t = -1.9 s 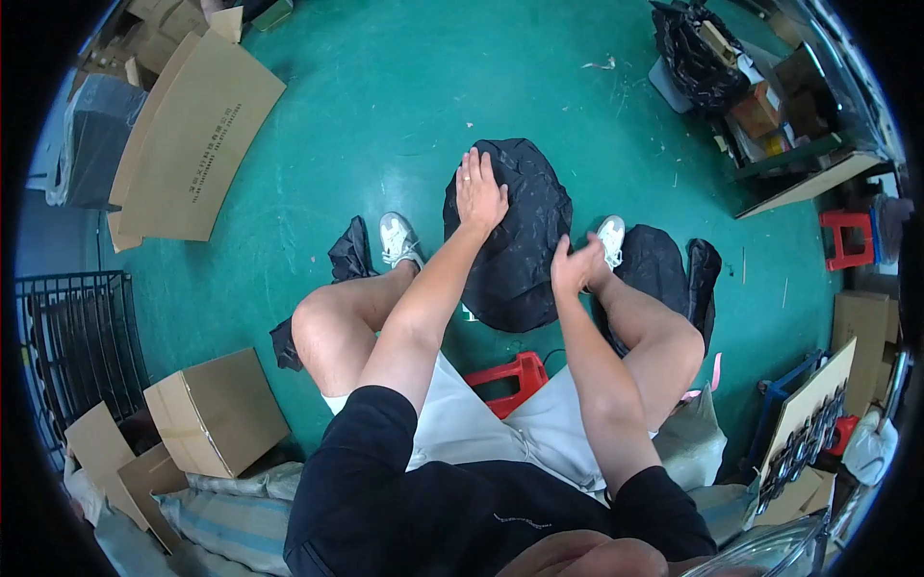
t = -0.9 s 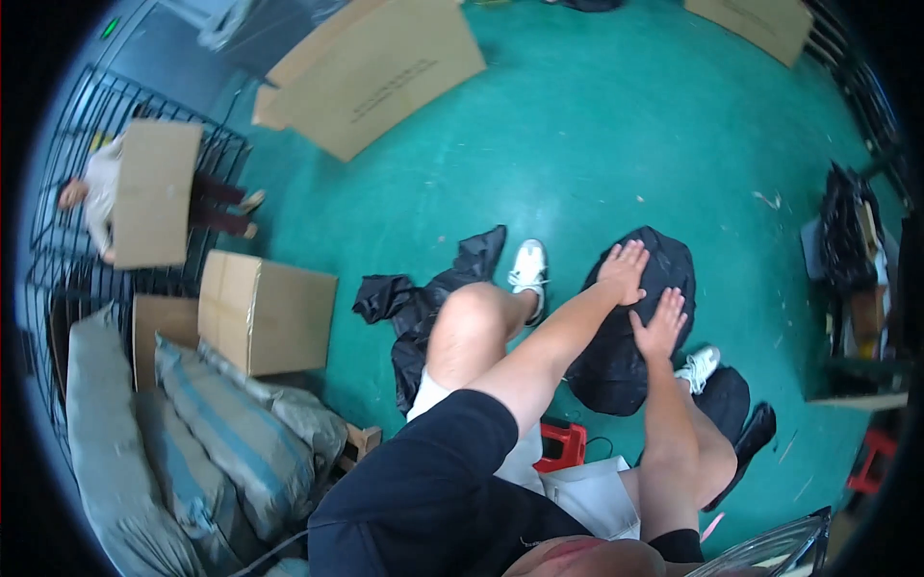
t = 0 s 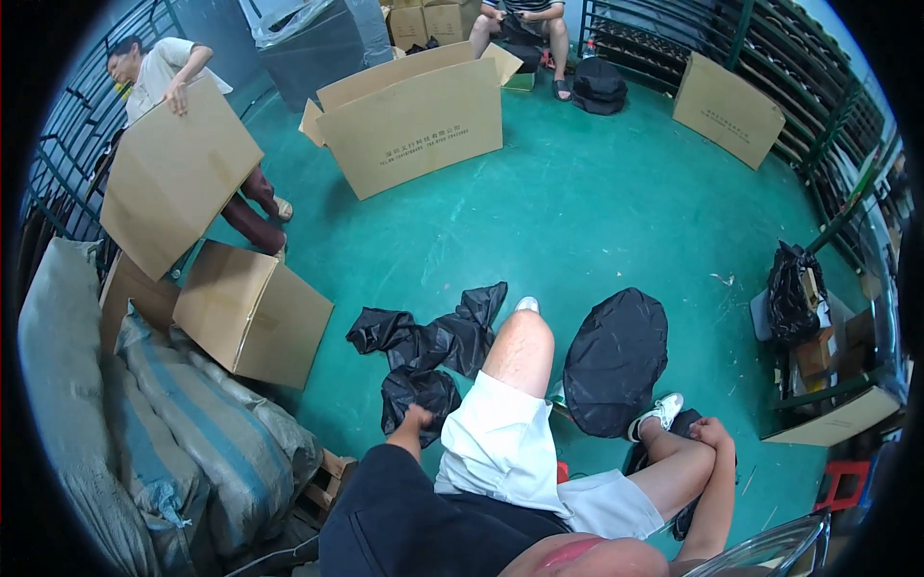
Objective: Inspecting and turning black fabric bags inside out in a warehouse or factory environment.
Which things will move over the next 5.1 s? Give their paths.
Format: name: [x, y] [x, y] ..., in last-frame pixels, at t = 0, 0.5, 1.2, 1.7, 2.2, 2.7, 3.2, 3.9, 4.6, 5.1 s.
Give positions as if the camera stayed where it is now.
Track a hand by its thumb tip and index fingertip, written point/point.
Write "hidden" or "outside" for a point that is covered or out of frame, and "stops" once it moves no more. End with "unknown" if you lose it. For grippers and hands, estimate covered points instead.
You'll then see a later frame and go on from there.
black fabric bag: [417, 398] [401, 392] [416, 391] [434, 366] [549, 218] [719, 285] [714, 272] [703, 249] [679, 260] [686, 248]
left hand: [435, 417]/[415, 406] [436, 402]/[413, 402] [434, 402]/[433, 407] [419, 361]/[418, 360] [565, 232]/[559, 226] [685, 331]/[682, 324] [667, 264]/[682, 302] [672, 279]/[685, 266] [649, 228]/[651, 230] [630, 211]/[641, 205]
right hand: [692, 427]/[693, 429] [684, 415]/[684, 415] [690, 426]/[689, 426] [687, 421]/[686, 424] [676, 338]/[668, 331] [700, 300]/[687, 295] [706, 316]/[690, 287] [691, 300]/[687, 300] [703, 312]/[701, 287] [697, 301]/[698, 286]

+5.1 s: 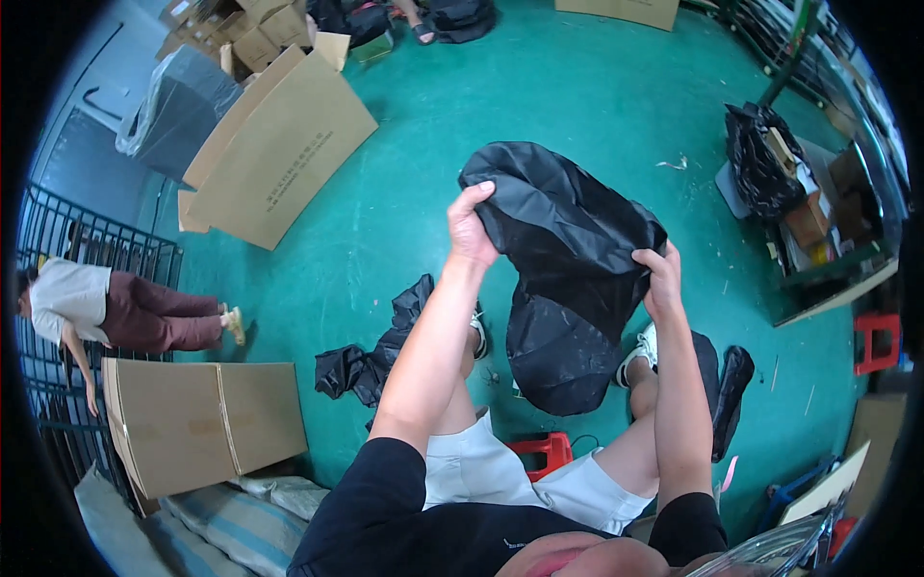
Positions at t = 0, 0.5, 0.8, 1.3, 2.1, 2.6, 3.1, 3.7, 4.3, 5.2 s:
black fabric bag: [566, 228] [579, 251] [583, 228] [613, 277] [571, 295] [568, 292] [605, 293] [609, 292] [611, 270] [612, 272]
left hand: [490, 185]/[508, 166] [579, 239]/[573, 188] [625, 245]/[629, 208] [600, 260]/[605, 206] [585, 226]/[575, 250] [578, 229]/[578, 242] [549, 271]/[593, 224] [575, 239]/[577, 239] [562, 216]/[574, 214] [569, 245]/[592, 201]
right hand: [637, 252]/[636, 228] [633, 265]/[648, 238] [632, 253]/[627, 226] [650, 256]/[626, 243] [589, 269]/[623, 235] [618, 259]/[598, 261] [705, 274]/[652, 259] [693, 268]/[676, 252] [696, 252]/[672, 239] [689, 256]/[670, 244]

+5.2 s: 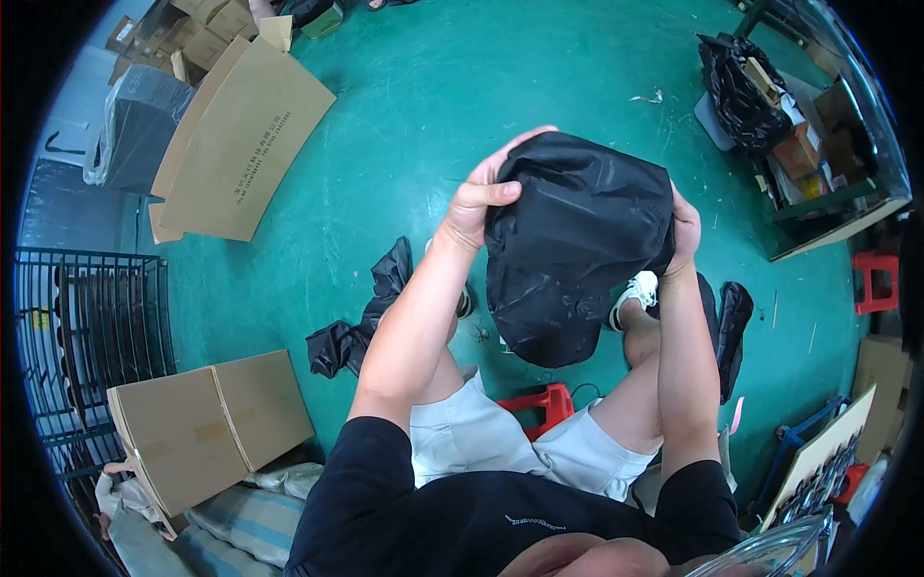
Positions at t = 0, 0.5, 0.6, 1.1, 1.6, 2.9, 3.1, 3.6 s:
black fabric bag: [580, 206] [577, 215] [573, 212] [572, 175] [555, 168] [599, 166] [584, 169] [596, 217]
left hand: [522, 181]/[548, 131] [499, 156]/[520, 147] [478, 154]/[510, 138] [463, 139]/[478, 102] [469, 128]/[466, 99] [500, 138]/[471, 104] [491, 131]/[471, 97] [477, 177]/[485, 135]
right hand: [668, 184]/[645, 171] [676, 176]/[655, 165] [675, 176]/[656, 164] [684, 169]/[659, 154] [663, 167]/[630, 160] [704, 168]/[665, 149] [670, 164]/[643, 150] [735, 243]/[676, 187]

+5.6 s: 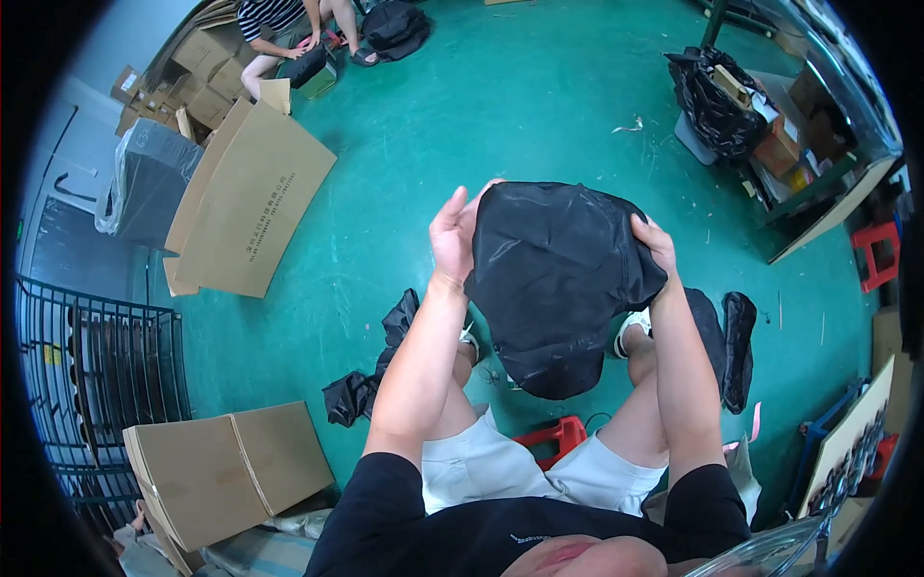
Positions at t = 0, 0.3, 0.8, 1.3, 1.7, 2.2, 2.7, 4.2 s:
black fabric bag: [560, 252] [565, 253] [566, 244] [561, 240] [552, 253] [565, 257] [565, 251] [538, 240]
left hand: [463, 188]/[514, 188] [513, 198]/[542, 202] [521, 201]/[523, 195] [538, 209]/[538, 200] [544, 213]/[536, 208] [563, 220]/[531, 226] [541, 211]/[530, 217] [492, 246]/[505, 160]
right hand: [635, 215]/[603, 208] [633, 202]/[604, 206] [607, 201]/[593, 206] [569, 249]/[585, 187] [588, 212]/[588, 205] [607, 197]/[607, 204] [606, 199]/[604, 207] [611, 206]/[574, 205]

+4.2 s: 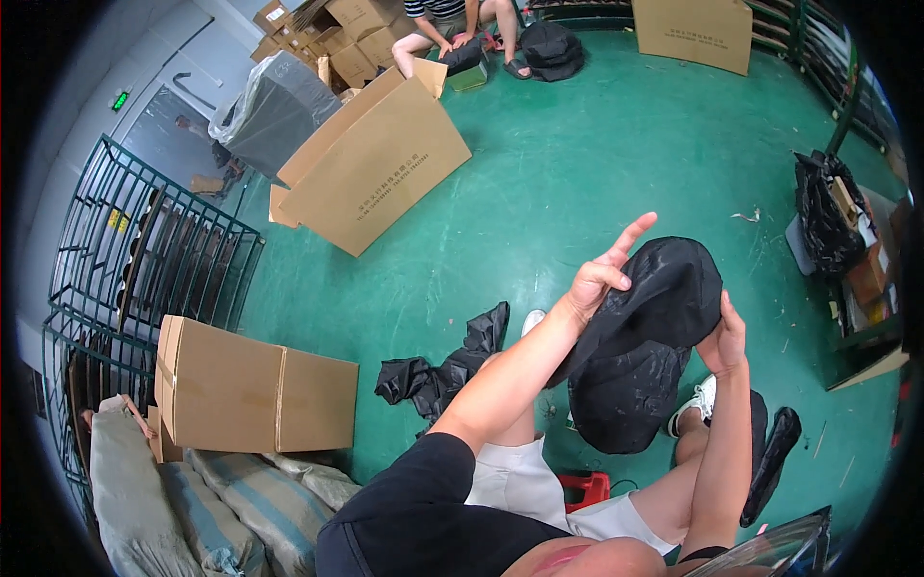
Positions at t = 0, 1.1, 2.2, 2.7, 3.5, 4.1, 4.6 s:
black fabric bag: [657, 299] [635, 309] [676, 297] stops
left hand: [622, 290]/[652, 218] [583, 238]/[593, 221] [623, 239]/[603, 224] [651, 266]/[656, 256] [628, 240]/[638, 241] [615, 241]/[628, 245] [612, 249]/[629, 246]
right hand: [724, 289]/[693, 278] [702, 300]/[676, 294] [737, 298]/[747, 255] [744, 286]/[744, 260] [730, 287]/[732, 269] [741, 288]/[745, 267] [746, 286]/[750, 267]

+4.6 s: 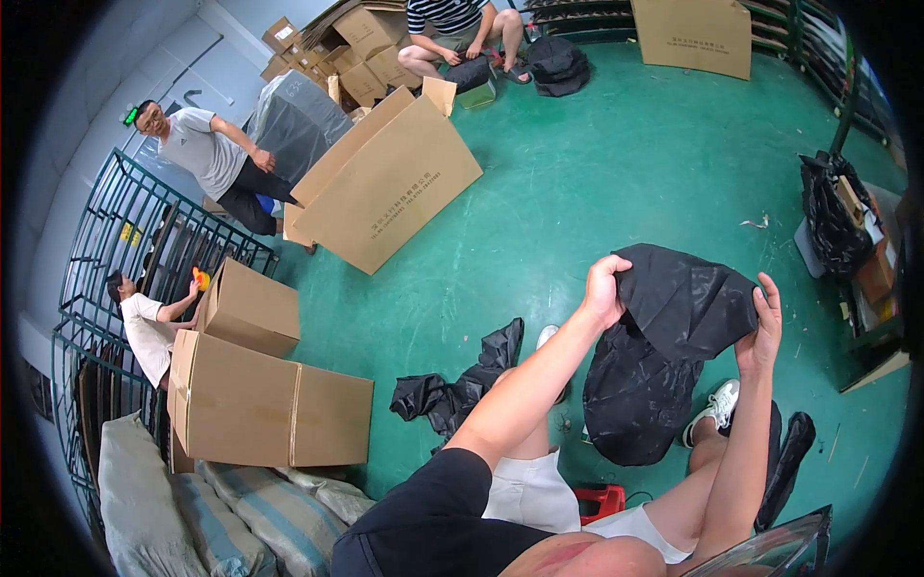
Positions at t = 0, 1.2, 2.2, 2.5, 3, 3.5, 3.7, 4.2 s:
black fabric bag: [684, 300] [691, 302] [696, 283] [665, 306] [658, 350] [649, 356] stops
left hand: [623, 261]/[639, 258] [635, 253]/[643, 265] [635, 232]/[642, 237] [615, 277]/[620, 286] [626, 370]/[619, 369] [615, 386]/[615, 395] [628, 394]/[625, 404] [606, 395]/[601, 400]
right hand: [756, 292]/[759, 273] [756, 293]/[766, 274] [775, 277]/[777, 262] [708, 306]/[705, 301] [696, 382]/[704, 377] [687, 401]/[695, 402] [696, 414]/[692, 422] [677, 408]/[678, 413]

